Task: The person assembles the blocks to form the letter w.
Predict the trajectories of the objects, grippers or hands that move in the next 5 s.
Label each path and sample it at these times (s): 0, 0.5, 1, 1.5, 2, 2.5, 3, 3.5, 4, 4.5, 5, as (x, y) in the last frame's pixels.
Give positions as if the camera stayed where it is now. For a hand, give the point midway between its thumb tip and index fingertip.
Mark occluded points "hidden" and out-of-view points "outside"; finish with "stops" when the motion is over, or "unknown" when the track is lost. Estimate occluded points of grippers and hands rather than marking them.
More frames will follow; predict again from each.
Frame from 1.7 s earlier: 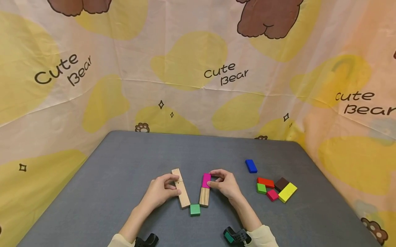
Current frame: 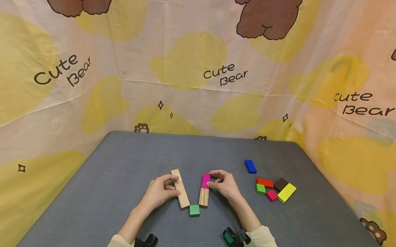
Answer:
lime green square block: (260, 189) (260, 189) (260, 189) (260, 189) (260, 189) (260, 188) (258, 190) (256, 188) (241, 189) (223, 177) (214, 168)
right hand: (207, 180) (206, 180) (211, 178) (243, 180) (258, 186) (259, 190) (258, 191) (254, 191) (240, 191) (223, 178) (214, 170)

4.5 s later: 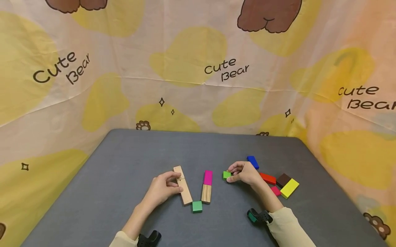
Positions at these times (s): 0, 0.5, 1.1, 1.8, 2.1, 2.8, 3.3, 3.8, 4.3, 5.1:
lime green square block: (226, 176) (217, 167) stops
right hand: (226, 176) (216, 168) (214, 167) (214, 167) (214, 166) (214, 168) (214, 168) (220, 164) (252, 168) (267, 176)

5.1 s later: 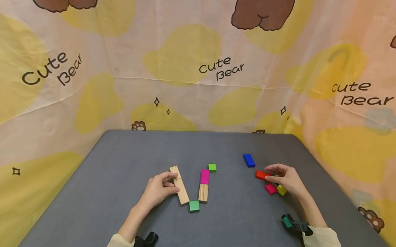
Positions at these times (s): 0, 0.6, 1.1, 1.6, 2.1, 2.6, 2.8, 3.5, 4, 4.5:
red-orange rectangular block: (262, 176) (263, 177) (263, 178) (262, 178) (264, 178) (263, 179) (263, 180) (252, 181) (239, 185) (225, 179)
right hand: (264, 174) (262, 176) (261, 177) (261, 177) (259, 178) (262, 179) (261, 179) (250, 182) (236, 185) (223, 180)

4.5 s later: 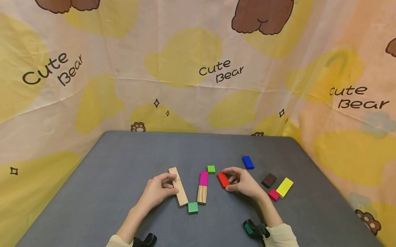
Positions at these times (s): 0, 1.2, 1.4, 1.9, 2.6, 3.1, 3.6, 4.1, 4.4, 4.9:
right hand: (222, 181) (219, 179) (219, 178) (219, 178) (219, 178) (219, 178) (223, 177) (254, 170) (270, 170) (276, 172)

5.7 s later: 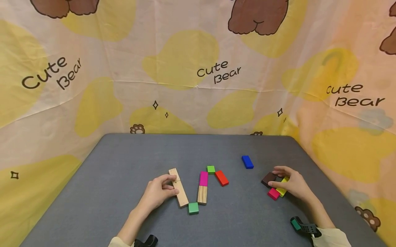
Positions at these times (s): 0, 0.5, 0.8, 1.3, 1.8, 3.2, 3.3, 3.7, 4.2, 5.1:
dark brown rectangular block: (269, 179) (269, 179) (268, 179) (268, 178) (266, 175) (235, 192) (234, 192) stops
right hand: (270, 176) (267, 178) (267, 177) (267, 176) (265, 175) (233, 191) (232, 190) stops

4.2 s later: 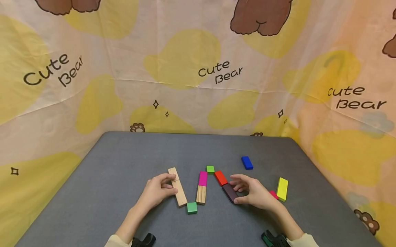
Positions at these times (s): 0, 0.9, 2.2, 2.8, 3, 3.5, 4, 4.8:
right hand: (229, 190) (229, 190) (247, 185) (272, 188) (273, 190) (273, 193) (272, 195) (273, 197)

